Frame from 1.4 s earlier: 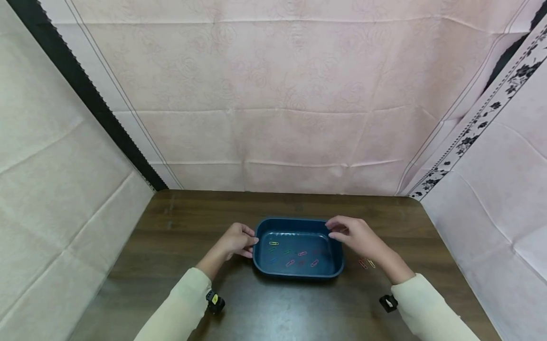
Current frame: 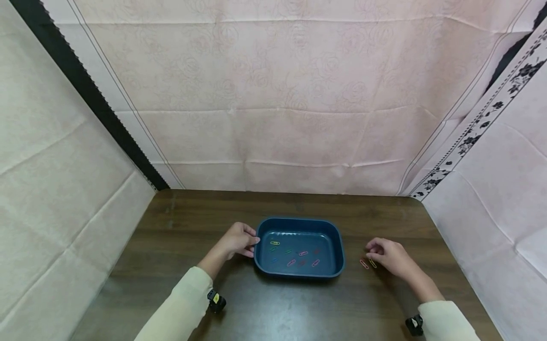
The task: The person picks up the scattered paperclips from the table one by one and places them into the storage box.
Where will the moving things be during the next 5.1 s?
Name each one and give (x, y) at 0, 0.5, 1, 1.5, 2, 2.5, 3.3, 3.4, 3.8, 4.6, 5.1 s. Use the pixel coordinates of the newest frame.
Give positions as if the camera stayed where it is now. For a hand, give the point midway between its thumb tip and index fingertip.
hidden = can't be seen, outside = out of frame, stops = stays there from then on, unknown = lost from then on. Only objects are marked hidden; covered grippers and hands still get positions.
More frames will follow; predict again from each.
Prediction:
yellow paperclip: (373, 263) (373, 264) (372, 262) (371, 262) (370, 260) (365, 250) (341, 237) (337, 235) (322, 231) (297, 234) (289, 240)
right hand: (364, 253) (369, 259) (371, 262) (371, 263) (371, 261) (365, 251) (341, 237) (337, 235) (321, 232) (296, 235) (289, 240)

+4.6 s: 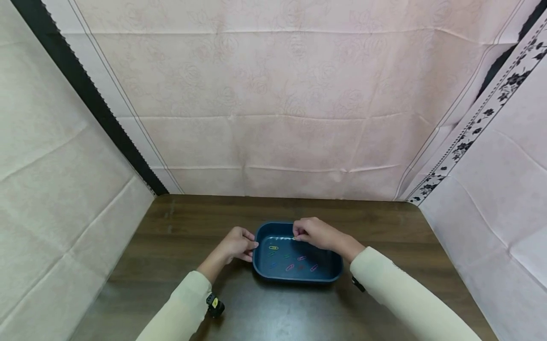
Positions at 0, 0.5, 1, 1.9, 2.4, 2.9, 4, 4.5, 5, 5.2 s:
yellow paperclip: (295, 238) (288, 244) stops
right hand: (294, 238) (288, 244) (285, 247) (284, 248) (286, 249) (289, 250) (313, 239) (334, 239) (348, 246) (353, 249)

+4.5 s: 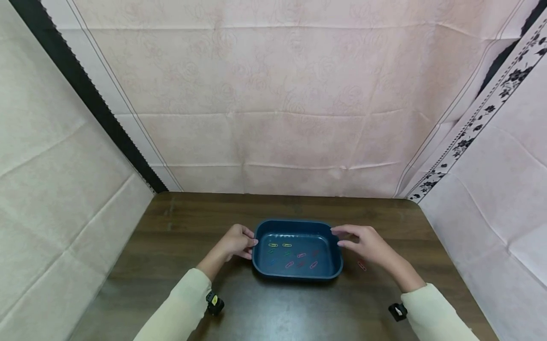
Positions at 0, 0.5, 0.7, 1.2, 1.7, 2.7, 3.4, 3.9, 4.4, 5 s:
red paperclip: (362, 262) (362, 262) (362, 262) (362, 262) (362, 262) (361, 261) (361, 261) (359, 258) (355, 250) (346, 239)
right hand: (333, 237) (347, 243) (352, 246) (358, 253) (359, 257) (359, 258) (359, 258) (358, 256) (355, 248) (345, 238)

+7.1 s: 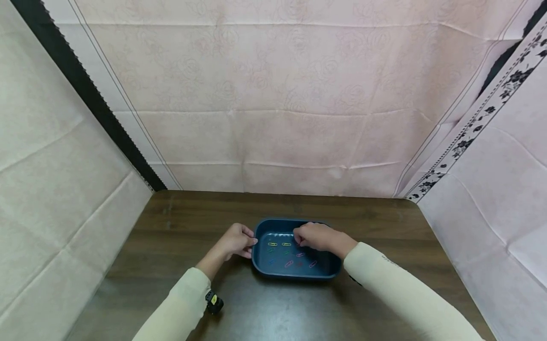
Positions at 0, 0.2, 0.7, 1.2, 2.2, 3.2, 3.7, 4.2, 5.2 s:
right hand: (298, 246) (298, 247) (299, 246) (299, 247) (303, 242) (328, 233) (345, 238) (355, 254) (358, 264)

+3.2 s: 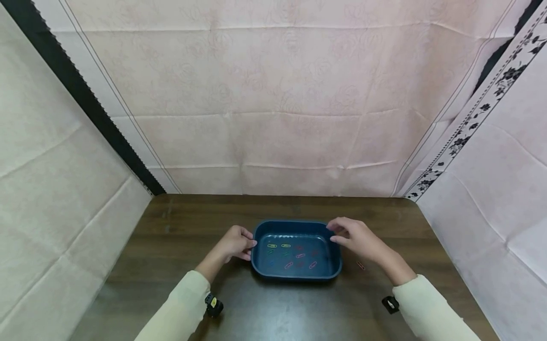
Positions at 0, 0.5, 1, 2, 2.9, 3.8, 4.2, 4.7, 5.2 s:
pink paperclip: (361, 266) (361, 266) (361, 266) (360, 265) (360, 264) (357, 258) (350, 246) (339, 235) (324, 232)
right hand: (327, 233) (344, 238) (355, 254) (358, 264) (359, 264) (356, 257) (350, 246) (338, 235) (322, 232)

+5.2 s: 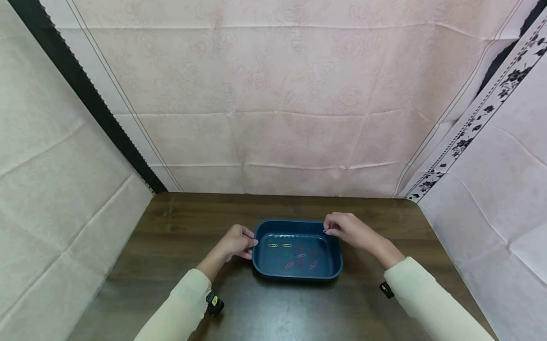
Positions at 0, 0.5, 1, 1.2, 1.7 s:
pink paperclip: (326, 232) (314, 236) (311, 244) stops
right hand: (324, 232) (314, 236) (310, 244) stops

